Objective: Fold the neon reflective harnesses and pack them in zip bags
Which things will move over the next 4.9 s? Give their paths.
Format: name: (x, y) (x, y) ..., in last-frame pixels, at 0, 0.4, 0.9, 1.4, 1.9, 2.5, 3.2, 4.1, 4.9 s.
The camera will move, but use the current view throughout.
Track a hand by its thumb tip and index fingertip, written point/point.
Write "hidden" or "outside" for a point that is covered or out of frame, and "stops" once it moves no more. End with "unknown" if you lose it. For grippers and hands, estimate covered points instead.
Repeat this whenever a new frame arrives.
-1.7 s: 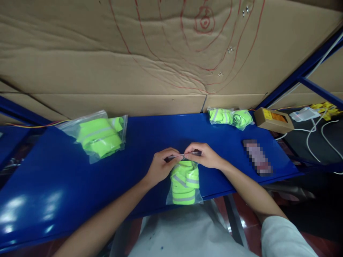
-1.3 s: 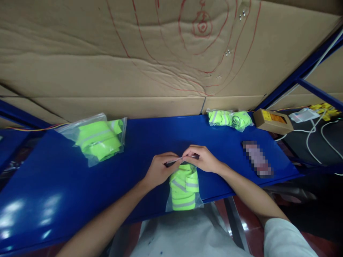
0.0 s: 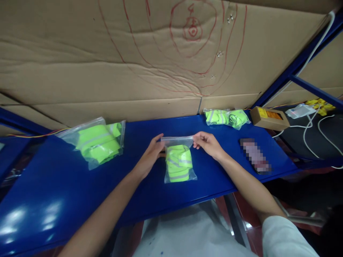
zip bag packed with a neon harness: (179, 161) (169, 143) (140, 136) stops
clear zip bag: (239, 119) (239, 119) (237, 117) (168, 142) (177, 146) (169, 145) (173, 142) (182, 152) (127, 112)
neon reflective harness with black buckle: (239, 119) (239, 119) (237, 117) (166, 144) (176, 147) (169, 143) (172, 141) (180, 152) (230, 112)
left hand: (164, 143)/(161, 135) (171, 160)/(179, 152) (177, 164)/(183, 159) (165, 145)/(161, 139) (169, 154)/(171, 142) (179, 160)/(178, 161) (170, 154)/(166, 143) (175, 159)/(174, 145) (128, 129)/(115, 124)
right hand: (193, 138)/(193, 140) (199, 131)/(199, 122) (233, 118)/(241, 114) (175, 178)/(167, 167) (191, 147)/(190, 148) (180, 163)/(180, 162) (193, 142)/(193, 142) (188, 164)/(184, 147) (241, 111)/(236, 110)

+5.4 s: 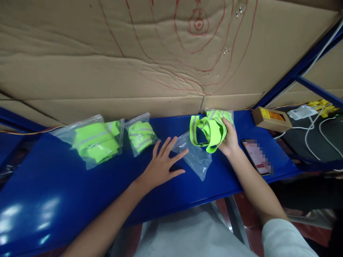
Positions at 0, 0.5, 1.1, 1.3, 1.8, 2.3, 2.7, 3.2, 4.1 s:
clear zip bag: (194, 155) (157, 129) stops
neon reflective harness with black buckle: (209, 133) (206, 144) (200, 146) (201, 145) (182, 153) (190, 157) (186, 159) (185, 165) (179, 167)
left hand: (183, 170)/(189, 153) (155, 141)/(152, 131) (195, 179)/(184, 153) (190, 171)/(187, 162) (163, 149)/(171, 144) (180, 163)/(173, 137) (175, 153)/(173, 144) (178, 157)/(179, 151) (170, 163)/(171, 159)
right hand: (221, 117)/(211, 121) (218, 120)/(212, 132) (209, 142)/(203, 131) (212, 131)/(211, 124) (200, 138)/(195, 132) (199, 145)/(195, 140) (196, 146)/(201, 125) (192, 157)/(186, 160) (184, 171)/(184, 176)

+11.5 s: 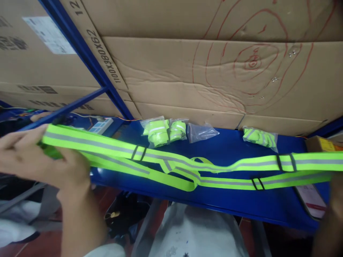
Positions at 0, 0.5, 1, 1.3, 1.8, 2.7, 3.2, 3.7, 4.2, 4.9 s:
neon reflective harness with black buckle: hidden hidden (217, 211) (214, 180) (214, 184) (218, 184) (242, 147) (224, 132) (216, 159) (218, 170)

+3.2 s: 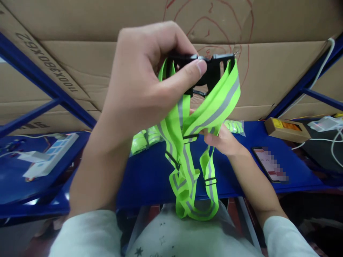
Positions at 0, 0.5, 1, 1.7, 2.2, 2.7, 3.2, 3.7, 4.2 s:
neon reflective harness with black buckle: (194, 136) (182, 125) (190, 153) (196, 162) (195, 166) (194, 167) (193, 167) (193, 169) (196, 170)
left hand: (204, 63)/(196, 69) (167, 28)/(159, 23) (151, 127)/(145, 130) (153, 159)/(150, 162) (149, 158)/(148, 158) (155, 151)/(151, 157) (155, 149)/(153, 150) (159, 151)/(157, 152) (162, 158)/(163, 159)
right hand: (205, 138)/(185, 124) (180, 173)/(158, 155) (209, 174)/(201, 166) (155, 169)/(159, 144) (163, 160)/(169, 154) (169, 164)/(168, 165) (172, 174)/(169, 172) (172, 174)/(173, 171) (172, 177)/(171, 174)

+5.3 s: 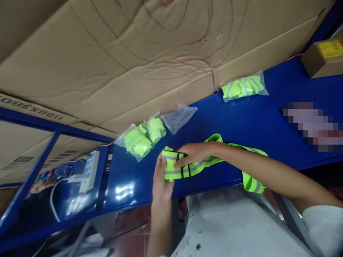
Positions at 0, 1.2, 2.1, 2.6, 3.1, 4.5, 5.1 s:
neon reflective harness with black buckle: (201, 161) (206, 165) (202, 174) (205, 176) (205, 178) (180, 169) (171, 167)
left hand: (165, 157)/(166, 151) (177, 157)/(176, 152) (164, 157)/(169, 155) (170, 154)/(169, 149) (183, 163)/(173, 148) (156, 162)/(151, 151) (163, 156)/(164, 147)
right hand: (173, 170)/(183, 165) (186, 176)/(191, 166) (189, 174)/(185, 167) (186, 170)/(185, 167) (183, 175)/(183, 169) (190, 165)/(189, 159) (164, 180)/(169, 142)

